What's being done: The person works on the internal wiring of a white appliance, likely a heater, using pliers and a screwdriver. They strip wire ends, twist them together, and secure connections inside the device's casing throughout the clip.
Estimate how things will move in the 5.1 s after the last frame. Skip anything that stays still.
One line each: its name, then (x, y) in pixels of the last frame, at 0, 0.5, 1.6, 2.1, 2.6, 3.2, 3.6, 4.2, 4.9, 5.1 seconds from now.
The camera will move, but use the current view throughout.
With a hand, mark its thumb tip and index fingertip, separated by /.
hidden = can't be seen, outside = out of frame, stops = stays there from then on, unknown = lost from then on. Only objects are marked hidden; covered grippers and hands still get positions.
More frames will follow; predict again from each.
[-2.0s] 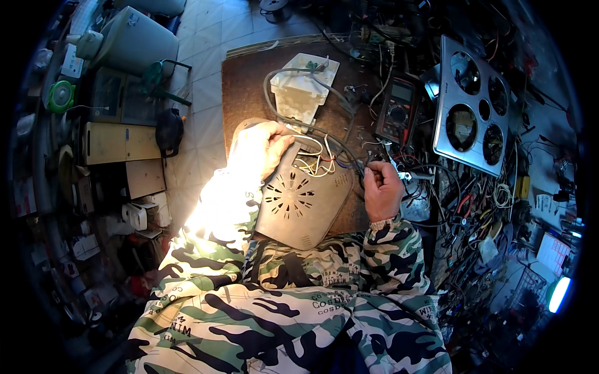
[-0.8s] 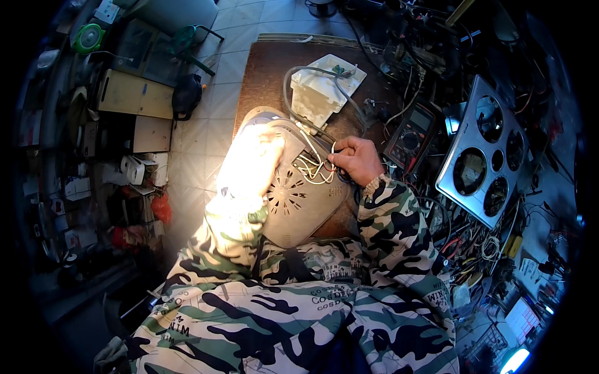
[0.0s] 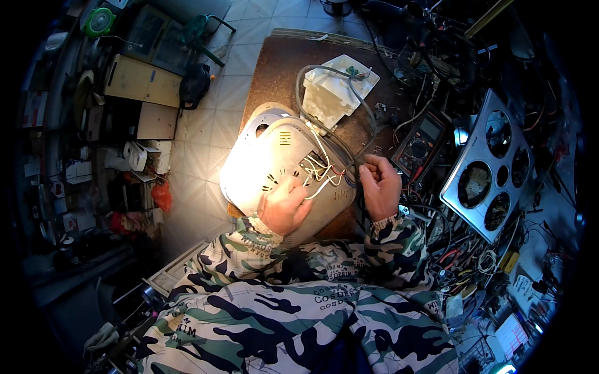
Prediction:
white sleeved wire: (318, 190) (311, 195) (319, 207) (318, 197) (320, 205) (322, 213) stops
left hand: (308, 200)/(303, 196) (290, 196)/(299, 194) (314, 208)/(317, 200) (316, 201)/(317, 194) (318, 209)/(320, 201) (319, 215)/(320, 208) (318, 213)/(318, 206) (322, 215)/(322, 207) stops
right hand: (359, 167)/(363, 156) (329, 200)/(328, 186) (327, 214)/(330, 204) (353, 195)/(350, 199) (329, 211)/(330, 201) (329, 217)/(329, 220) (331, 223)/(335, 214) (331, 220)/(334, 213) (329, 222)/(331, 218) (330, 222)/(333, 212)

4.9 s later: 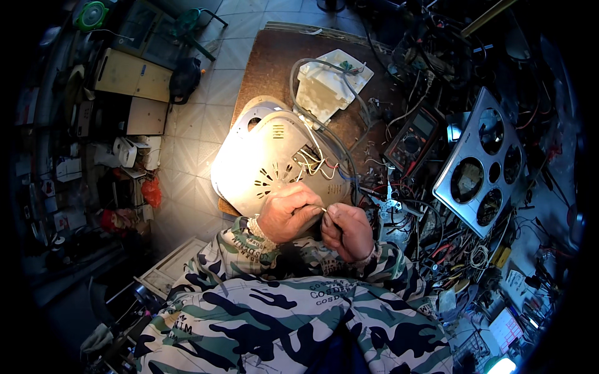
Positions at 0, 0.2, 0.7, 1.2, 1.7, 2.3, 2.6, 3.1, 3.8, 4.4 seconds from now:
white sleeved wire: (318, 208) (319, 207) (321, 207) (320, 203) (321, 203) (301, 189) (318, 196) (332, 198) (337, 203) (335, 203)
left hand: (317, 209)/(318, 203) (316, 208)/(316, 203) (319, 208)/(318, 202) (320, 207)/(318, 202) (313, 202)/(312, 197) (303, 193)/(306, 189) (323, 201)/(324, 195) (332, 200)/(337, 193) (334, 205)/(336, 199) (333, 207)/(335, 201)
right hand: (323, 216)/(325, 212) (325, 215)/(328, 206) (329, 204)/(331, 218) (327, 206)/(328, 204) (337, 202)/(341, 217) (357, 200)/(364, 190) (360, 197)/(363, 194) (344, 204)/(345, 197) (343, 206)/(348, 202) (344, 212)/(343, 205)

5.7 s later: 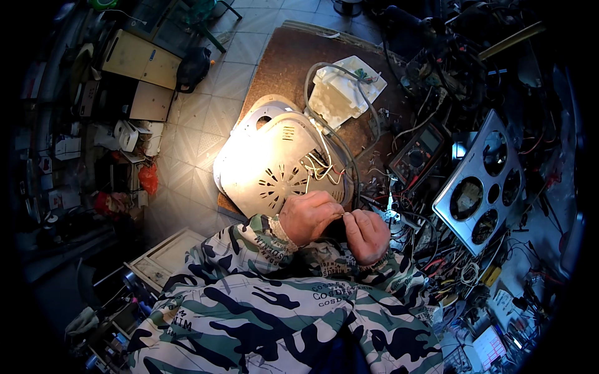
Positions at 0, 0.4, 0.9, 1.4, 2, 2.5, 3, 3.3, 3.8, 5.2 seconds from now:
white sleeved wire: (340, 214) (329, 207) (333, 197) (333, 196) (327, 201) (321, 203) (318, 204) (319, 205) (309, 190) (305, 186)
left hand: (336, 216)/(338, 212) (317, 209)/(319, 198) (308, 184)/(304, 154) (306, 176)/(305, 166) (299, 171)/(302, 164) (294, 172)/(296, 166) (290, 175)/(292, 171) (290, 177)/(291, 171) (335, 221)/(343, 204) (334, 213)/(337, 207)
right hand: (349, 224)/(347, 212) (354, 214)/(349, 218) (372, 201)/(368, 205) (368, 201)/(363, 204) (361, 207)/(356, 209) (356, 212)/(350, 215) (351, 217)/(346, 220) (354, 214)/(349, 216) (351, 213)/(347, 215) (346, 214)/(344, 216)

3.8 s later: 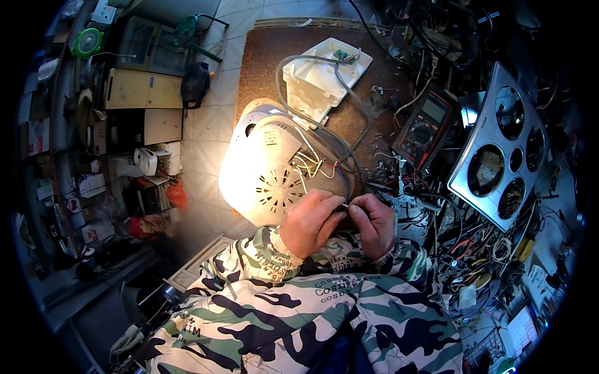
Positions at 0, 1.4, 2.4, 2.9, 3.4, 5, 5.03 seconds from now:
white sleeved wire: (305, 189) (303, 184) (303, 185) (304, 187) (304, 186) (276, 184) (277, 184)
left hand: (337, 216)/(341, 198) (336, 208)/(337, 201) (335, 211)/(335, 205) (333, 212)/(334, 207) (328, 211)/(328, 207) (248, 168)/(250, 160) (247, 169)/(249, 160)
right hand: (353, 206)/(351, 208) (349, 207)/(348, 209) (346, 211)/(345, 214) (344, 216)/(347, 213) (343, 216)/(342, 204) (377, 199)/(379, 198) (377, 199)/(379, 198)

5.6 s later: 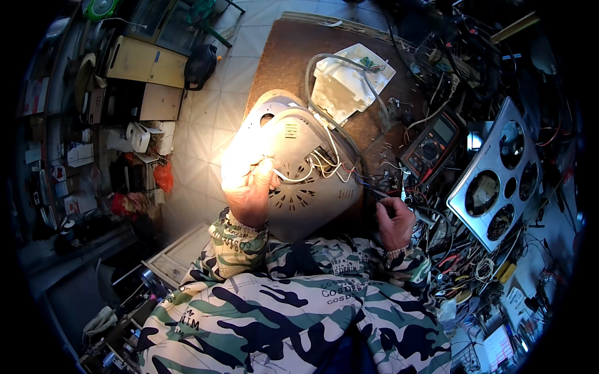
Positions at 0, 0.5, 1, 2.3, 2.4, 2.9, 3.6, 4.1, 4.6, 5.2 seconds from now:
white sleeved wire: (293, 180) (294, 180) (297, 183) (309, 190) (312, 193) (313, 176) (311, 191) (314, 191) (312, 191) (332, 171)
left hand: (266, 162)/(267, 152) (265, 164)/(267, 155) (270, 164)/(272, 155) (301, 180)/(303, 171) (312, 187)/(315, 178) (317, 186)/(319, 180) (303, 174)/(306, 165) (316, 171)/(318, 164) (311, 162)/(314, 155) (330, 167)/(332, 161)
right hand: (379, 205)/(380, 205) (378, 205)/(380, 207) (377, 205)/(379, 207) (373, 208)/(376, 206) (371, 209)/(373, 208) (363, 212)/(365, 210) (361, 199)/(369, 194) (345, 165)/(347, 160) (346, 169)/(348, 166) (347, 173)/(345, 166)

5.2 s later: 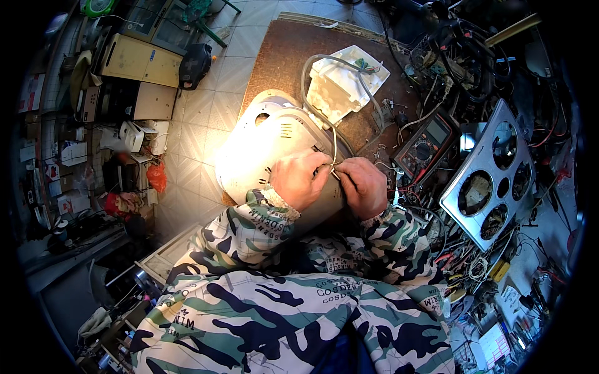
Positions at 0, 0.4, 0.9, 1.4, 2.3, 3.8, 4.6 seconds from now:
left hand: (324, 167)/(326, 161) (327, 168)/(329, 163) (324, 169)/(325, 165) (327, 166)/(330, 162) (329, 176)/(331, 168) stops
right hand: (341, 173)/(339, 166) (342, 179)/(338, 168) (342, 174)/(340, 166) (339, 171)/(342, 171) (340, 172)/(341, 175) stops

